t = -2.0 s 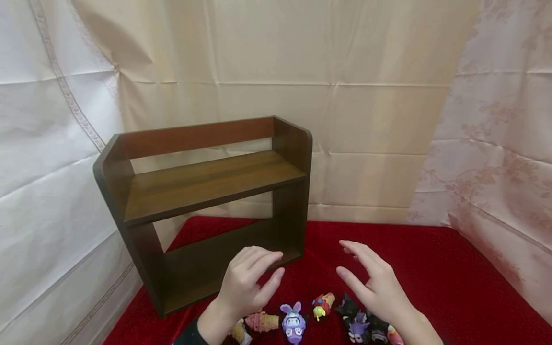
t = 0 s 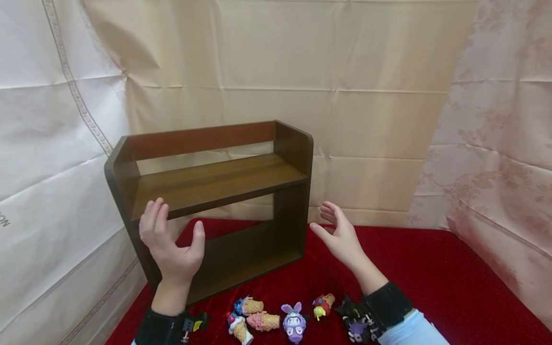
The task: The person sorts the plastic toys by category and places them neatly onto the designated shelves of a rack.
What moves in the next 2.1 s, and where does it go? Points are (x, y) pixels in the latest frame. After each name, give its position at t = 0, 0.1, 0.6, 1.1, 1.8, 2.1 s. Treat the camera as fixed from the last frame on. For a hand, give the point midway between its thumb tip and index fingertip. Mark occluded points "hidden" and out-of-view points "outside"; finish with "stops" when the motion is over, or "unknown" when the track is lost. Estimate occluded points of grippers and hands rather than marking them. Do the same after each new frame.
left hand: (185, 215) (178, 214) (152, 209) (146, 203) (144, 206) (143, 211)
right hand: (318, 214) (317, 212) (313, 209) (308, 204) (297, 204) (296, 203)

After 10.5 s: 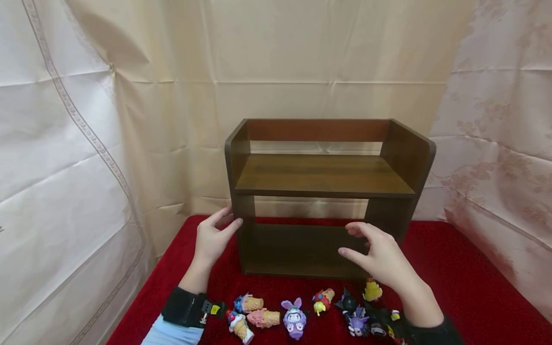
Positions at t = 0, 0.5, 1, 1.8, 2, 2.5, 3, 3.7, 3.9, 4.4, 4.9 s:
right hand: (343, 241) (333, 254) (313, 269) (287, 293) (278, 300) (265, 316) (263, 320) (261, 325) (261, 327) stops

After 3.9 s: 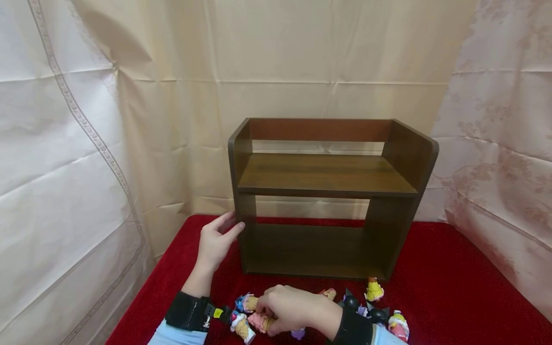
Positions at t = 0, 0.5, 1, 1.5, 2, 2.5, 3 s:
pink ice cream cone toy: (260, 321) (261, 323) (262, 325) (263, 320) (268, 301) (279, 277) (290, 262)
right hand: (263, 326) (263, 326) (264, 328) (266, 322) (270, 301) (277, 276) (287, 262)

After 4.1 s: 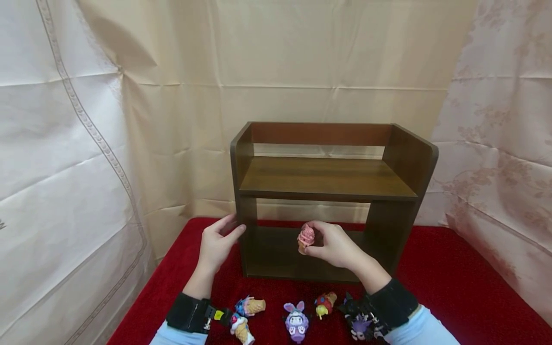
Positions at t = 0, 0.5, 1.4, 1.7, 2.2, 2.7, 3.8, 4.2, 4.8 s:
pink ice cream cone toy: (305, 239) (303, 234) (294, 241) (294, 247) (292, 252) stops
right hand: (303, 242) (301, 235) (293, 242) (293, 251) (292, 255) stops

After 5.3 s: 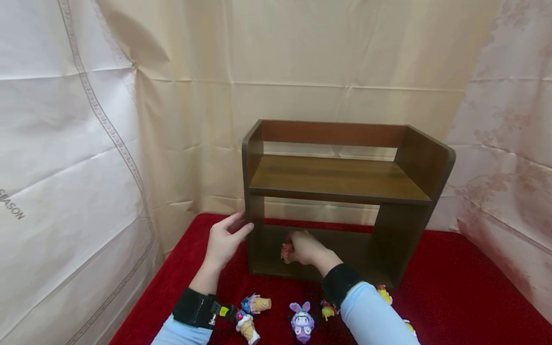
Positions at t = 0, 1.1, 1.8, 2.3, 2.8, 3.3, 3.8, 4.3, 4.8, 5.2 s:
pink ice cream cone toy: (287, 251) (274, 252) stops
right hand: (287, 253) (274, 254) (278, 247) (286, 240) (295, 240) (299, 246) (292, 258) (283, 272) (272, 285) (265, 294)

